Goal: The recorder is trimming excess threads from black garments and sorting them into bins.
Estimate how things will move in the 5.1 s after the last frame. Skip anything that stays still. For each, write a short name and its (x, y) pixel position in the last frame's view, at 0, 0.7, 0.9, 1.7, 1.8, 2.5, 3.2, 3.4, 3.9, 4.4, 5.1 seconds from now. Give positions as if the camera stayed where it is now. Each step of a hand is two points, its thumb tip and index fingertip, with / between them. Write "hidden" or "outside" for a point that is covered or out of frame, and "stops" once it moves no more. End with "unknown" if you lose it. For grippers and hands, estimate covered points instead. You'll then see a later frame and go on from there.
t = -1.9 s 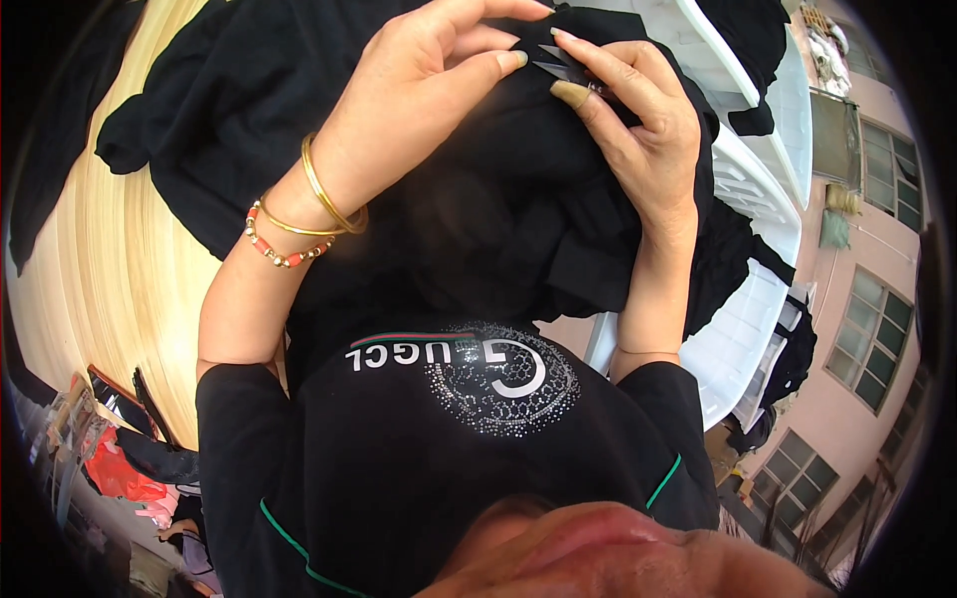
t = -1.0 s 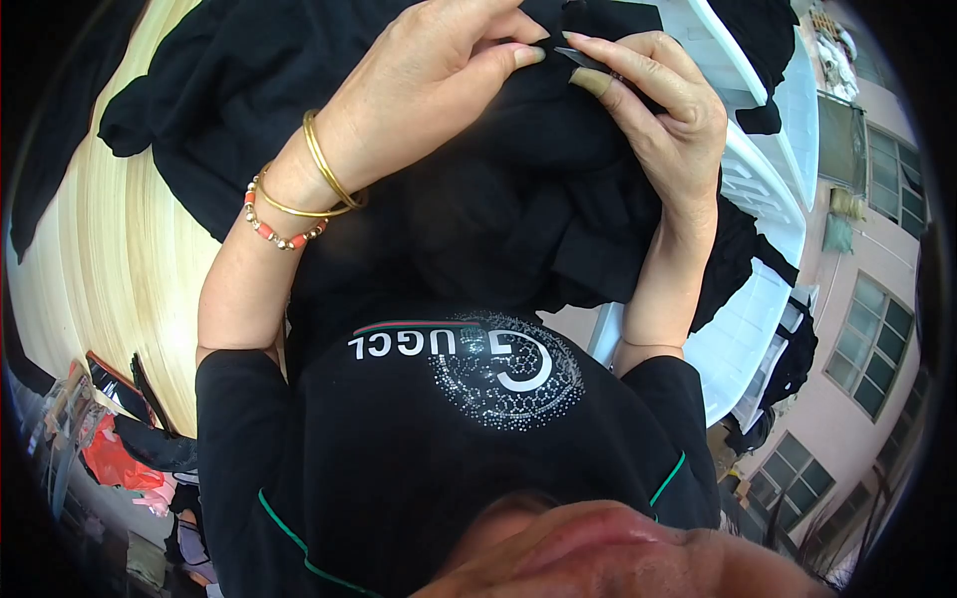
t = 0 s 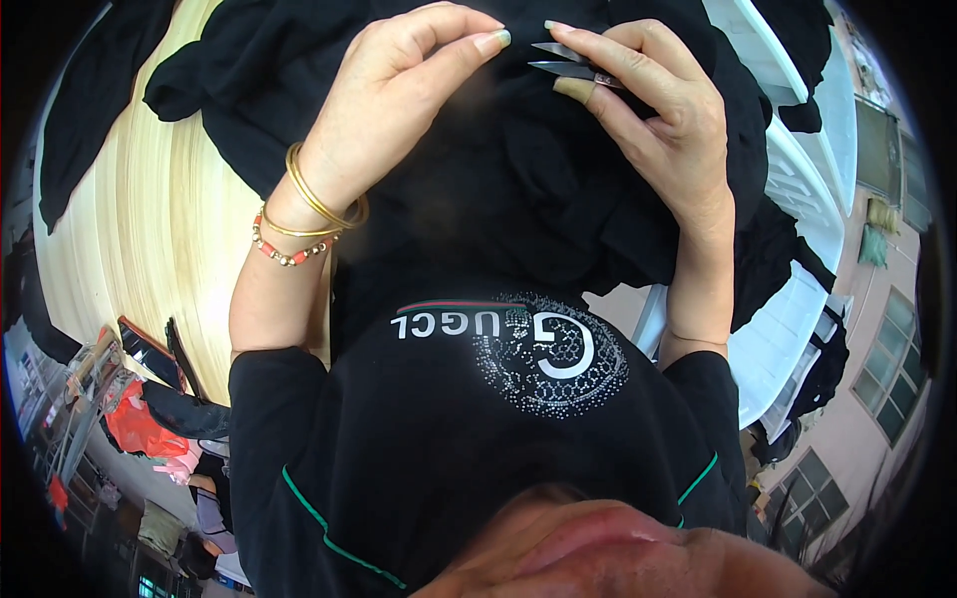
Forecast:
metal thread snips: (585, 69) (690, 37) (832, 118) (755, 95) (691, 108) (654, 157) (621, 200) (666, 168) (767, 96) (756, 106) outside
black garment: (501, 149) (629, 130) (371, 27) (139, 51) (136, 55) (118, 78) stops
black garment: hidden hidden hidden (538, 126) (538, 126) (561, 140) (499, 154) (561, 180) (563, 119) (577, 118) (513, 103)
left hand: (480, 46)/(495, 37) (459, 43)/(457, 14) unknown
right hand: (573, 87)/(550, 30) (665, 52)/outside (794, 108)/(835, 87) (708, 78)/(738, 37) (642, 112)/(658, 45) (877, 188)/(873, 157) (613, 191)/(600, 167) (758, 230)/(740, 160) (749, 78)/(725, 65) (730, 89)/(721, 84) (549, 6)/outside

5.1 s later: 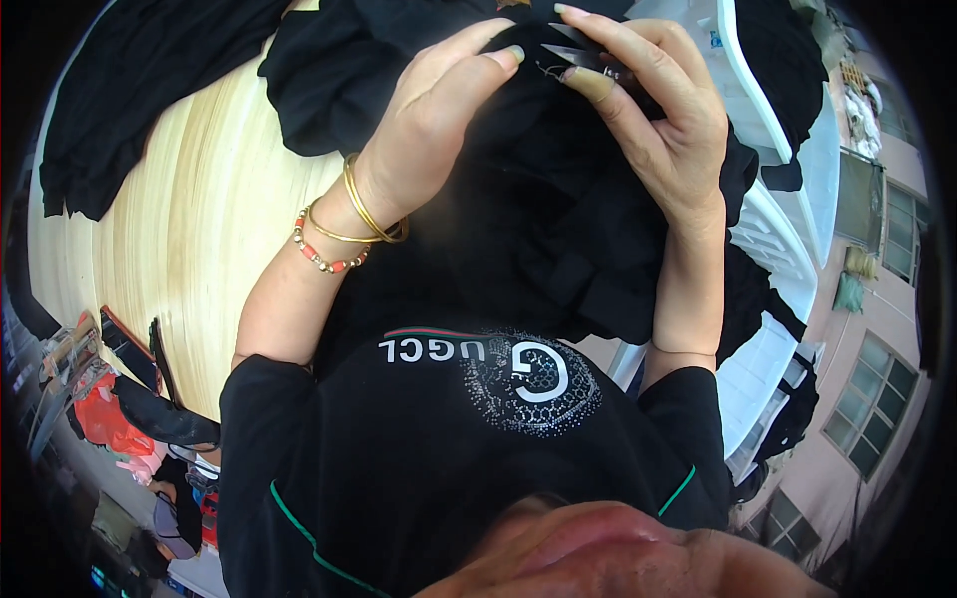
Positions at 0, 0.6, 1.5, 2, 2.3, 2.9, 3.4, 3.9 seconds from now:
metal thread snips: (598, 60) (589, 78) (677, 62) (620, 81) (660, 71) (600, 108) (590, 96) (571, 83)
black garment: (523, 172) (536, 188) (588, 188) (563, 192) (591, 201) (536, 189) (549, 194) (557, 210)
left hand: (512, 74)/(526, 47) (482, 107)/(516, 86) (519, 77)/(528, 46) (524, 87)/(541, 53) (518, 111)/(486, 119) (446, 13)/(470, 29) (462, 14)/(482, 40) (465, 19)/(475, 44)
right hand: (567, 81)/(563, 12) (579, 96)/(574, 38) (648, 52)/(661, 28) (604, 94)/(603, 47) (621, 75)/(634, 26) (580, 128)/(574, 68) (577, 112)/(566, 50) (569, 100)/(565, 44)

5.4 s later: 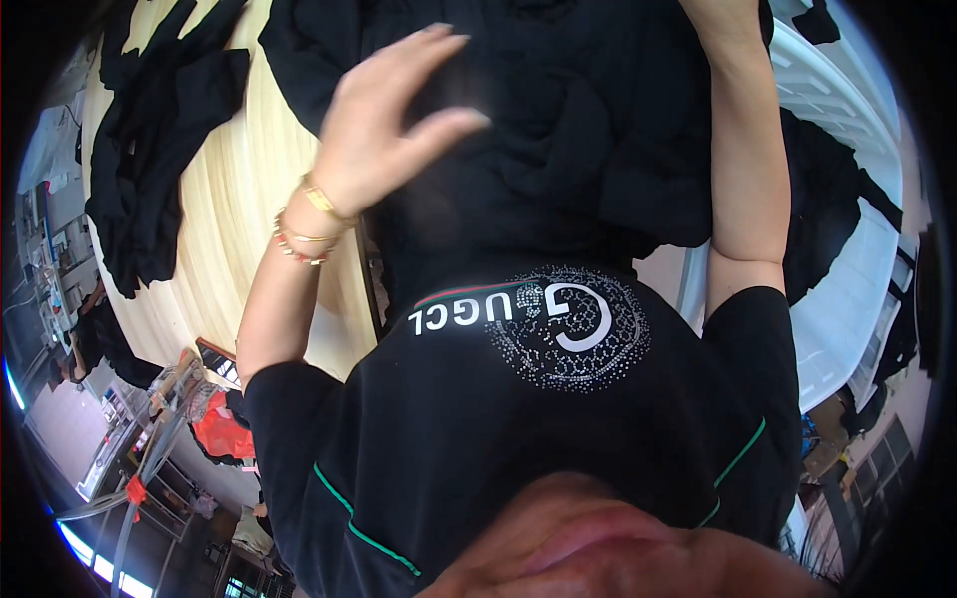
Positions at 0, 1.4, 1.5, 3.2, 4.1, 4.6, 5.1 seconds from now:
metal thread snips: hidden (460, 57) (453, 69) outside (434, 27) (428, 34) outside
black garment: hidden (359, 170) (356, 180) (292, 163) (351, 162) (309, 188) (369, 158)
left hand: (441, 90)/(441, 46) (291, 203)/(316, 181) (274, 220)/(300, 197) (339, 53)/(352, 27) (366, 64)/(379, 35) (366, 48)/(392, 25) (388, 78)/(404, 45)

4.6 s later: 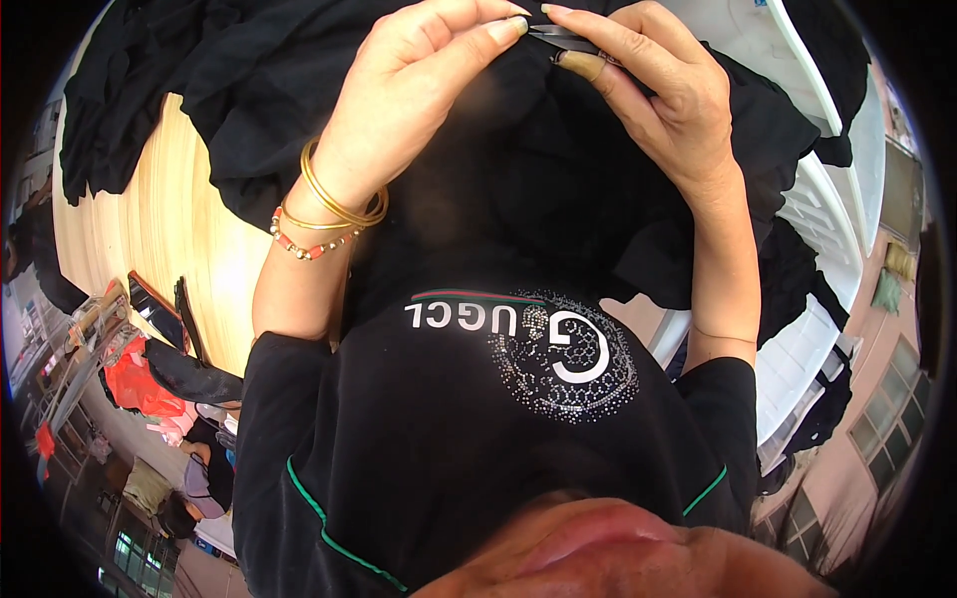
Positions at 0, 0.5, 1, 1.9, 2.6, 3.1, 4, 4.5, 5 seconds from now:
metal thread snips: (583, 42) (745, 49) (646, 35) (598, 37) (624, 28) (561, 60) hidden hidden hidden
black garment: (501, 142) (543, 142) (523, 132) (525, 139) (513, 132) (521, 144) (159, 46) (154, 22) (154, 22)
black garment: hidden hidden hidden hidden hidden hidden hidden (578, 138) (615, 166)
left hand: (518, 17)/(553, 13) (508, 56)/(530, 32) (475, 43)/(496, 17) (495, 48)/(515, 22) (456, 66)/(482, 38) (482, 60)/(501, 42) unknown
right hand: (573, 60)/outside (663, 28)/(681, 45) (610, 55)/outside (583, 47)/outside (582, 21)/outside (562, 77)/(546, 14) unknown

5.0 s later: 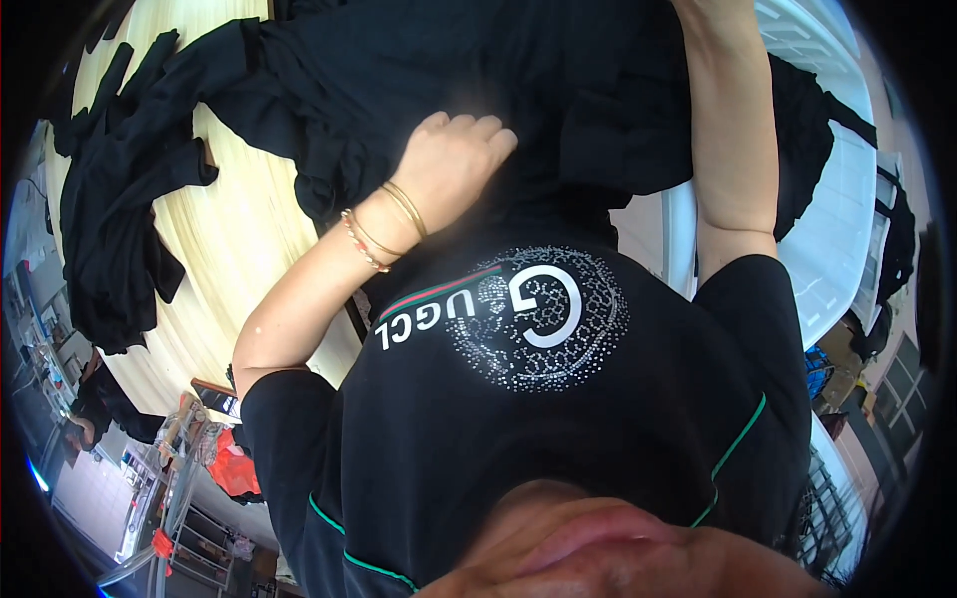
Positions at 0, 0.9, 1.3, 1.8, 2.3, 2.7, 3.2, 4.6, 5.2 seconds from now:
black garment: (501, 82) (457, 96) (445, 97) (436, 57) (483, 73) (458, 39) (461, 40) (431, 56) (442, 52)
left hand: (498, 168)/(501, 140) (305, 50)/(291, 36) (381, 95)/(338, 127) (616, 50)/outside outside outside outside outside outside

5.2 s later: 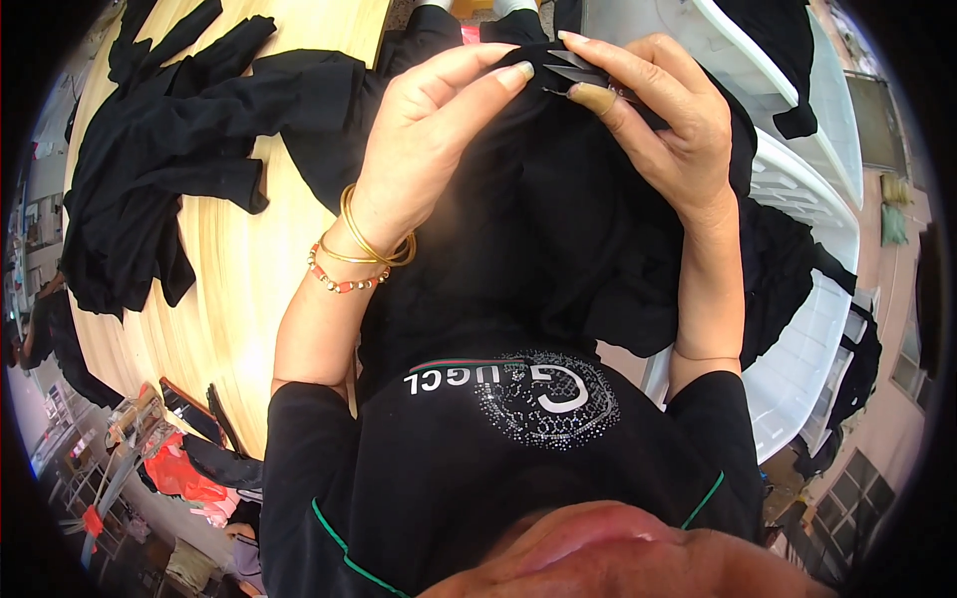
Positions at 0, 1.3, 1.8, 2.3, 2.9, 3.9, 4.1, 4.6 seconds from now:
metal thread snips: (592, 75) (599, 73) (590, 70) (591, 75) (674, 34) (572, 82) (582, 74) hidden
black garment: (531, 202) (540, 205) (537, 212) (535, 217) (539, 202) (528, 213) (532, 208) (414, 132)
left hand: (512, 78)/(533, 52) (516, 75)/(539, 52) (519, 81)/(535, 55) (515, 85)/(534, 61) (531, 99)/(543, 75) (522, 93)/(535, 75) (522, 100)/(535, 80) unknown
right hand: (584, 93)/(572, 38) (583, 90)/(573, 40) (589, 87)/(572, 44) (594, 91)/(572, 56) (644, 56)/(639, 38) (561, 83)/(548, 39) (602, 88)/(623, 55) (742, 60)/(765, 13)

